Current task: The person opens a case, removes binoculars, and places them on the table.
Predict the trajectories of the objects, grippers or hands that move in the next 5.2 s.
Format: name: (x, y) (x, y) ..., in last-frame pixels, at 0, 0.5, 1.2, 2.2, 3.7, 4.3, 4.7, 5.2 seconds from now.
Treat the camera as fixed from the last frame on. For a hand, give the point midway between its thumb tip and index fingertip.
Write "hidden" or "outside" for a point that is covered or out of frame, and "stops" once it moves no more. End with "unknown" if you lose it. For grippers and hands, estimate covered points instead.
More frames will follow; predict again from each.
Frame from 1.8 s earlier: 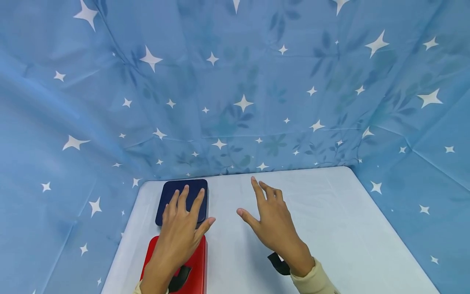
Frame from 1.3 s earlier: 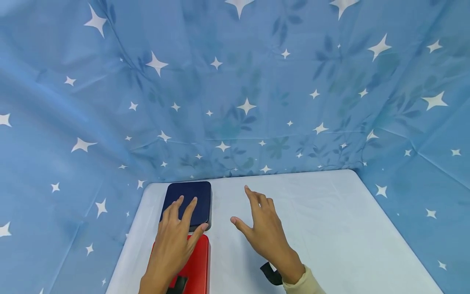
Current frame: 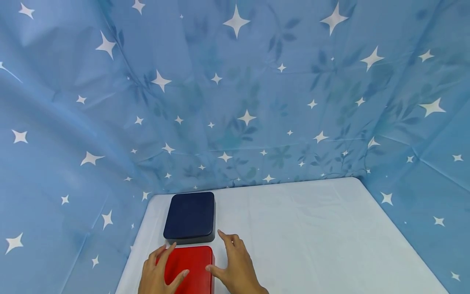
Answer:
red tin lid: (184, 276) (184, 276) (181, 276) (183, 274) (228, 268) (242, 270) (250, 271) (255, 273)
left hand: (183, 262) (177, 279) (173, 285) (177, 283) (220, 270) (232, 272) (241, 275) unknown
right hand: (215, 252) (210, 266) (199, 282) (207, 268) (252, 268) (264, 269) (273, 270) (278, 272)

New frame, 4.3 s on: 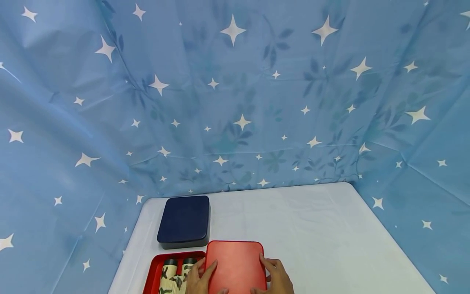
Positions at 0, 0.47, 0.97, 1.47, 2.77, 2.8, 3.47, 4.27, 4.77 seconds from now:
red tin lid: (236, 272) (244, 273) (249, 276) (252, 278) stops
left hand: (226, 275) (235, 279) unknown
right hand: (258, 272) (267, 273) (272, 275) (274, 276) (276, 282) (276, 282) (272, 276) (246, 267) (230, 266)

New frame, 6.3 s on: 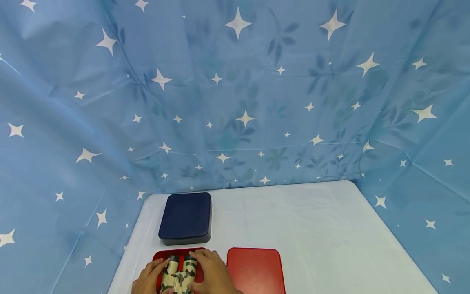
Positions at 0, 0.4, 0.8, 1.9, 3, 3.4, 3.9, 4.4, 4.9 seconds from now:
camouflage binoculars: (178, 280) (178, 280) (178, 280) (179, 281) (178, 282) (175, 278) (175, 272) (186, 267) (198, 263)
left hand: (176, 274) (175, 276) (177, 280) (179, 277) (181, 286) (177, 282) (176, 277) (182, 274) (195, 269)
right hand: (191, 271) (187, 274) (186, 279) (188, 278) (186, 285) (184, 284) (185, 280) (196, 266) (208, 262)

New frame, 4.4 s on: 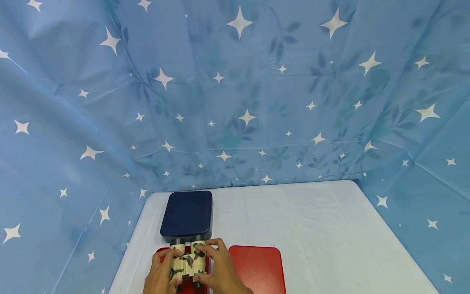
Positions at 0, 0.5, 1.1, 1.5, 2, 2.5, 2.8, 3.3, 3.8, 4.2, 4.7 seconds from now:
camouflage binoculars: (187, 264) (199, 260) (212, 258) (222, 259) (233, 260) (243, 261) (249, 262) (260, 263) (268, 265) (274, 265) (283, 268)
left hand: (183, 271) (196, 266) (211, 265) (220, 265) (231, 266) (242, 266) (248, 266) (259, 266) (268, 267) (275, 268) (284, 271)
right hand: (197, 263) (209, 259) (223, 259) (233, 259) (244, 259) (255, 261) (261, 261) (272, 262) (281, 263) (287, 264) (296, 267)

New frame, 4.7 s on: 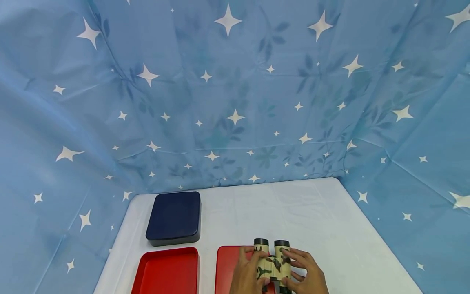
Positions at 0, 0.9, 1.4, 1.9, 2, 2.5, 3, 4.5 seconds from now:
camouflage binoculars: (272, 266) (286, 269) (294, 271) (304, 272) (305, 272) stops
left hand: (273, 269) (287, 272) (295, 273) (306, 274) (308, 274) (311, 274) (312, 274) (253, 248)
right hand: (285, 264) (300, 267) (307, 270) (318, 273) (320, 273) (323, 274) (324, 274) (269, 242)

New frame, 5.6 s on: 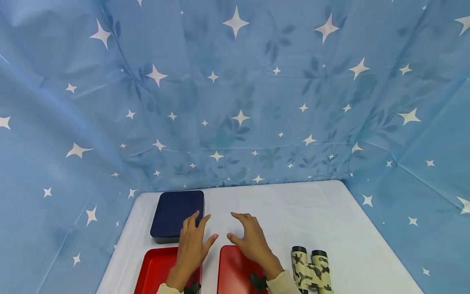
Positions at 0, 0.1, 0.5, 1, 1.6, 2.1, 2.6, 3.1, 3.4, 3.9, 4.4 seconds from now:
navy blue tin lid: (178, 213) (178, 213) (178, 213) (178, 213) (178, 214) (178, 213) (180, 210) (191, 206) (200, 204) (218, 202) (232, 204)
left hand: (217, 227) (214, 226) (200, 219) (181, 212) (169, 213) (169, 217) (170, 215) (181, 211) (192, 209) (210, 208) (224, 210)
right hand: (233, 225) (229, 223) (216, 217) (206, 214) (199, 214) (198, 218) (200, 216) (211, 213) (220, 212) (238, 211) (252, 213)

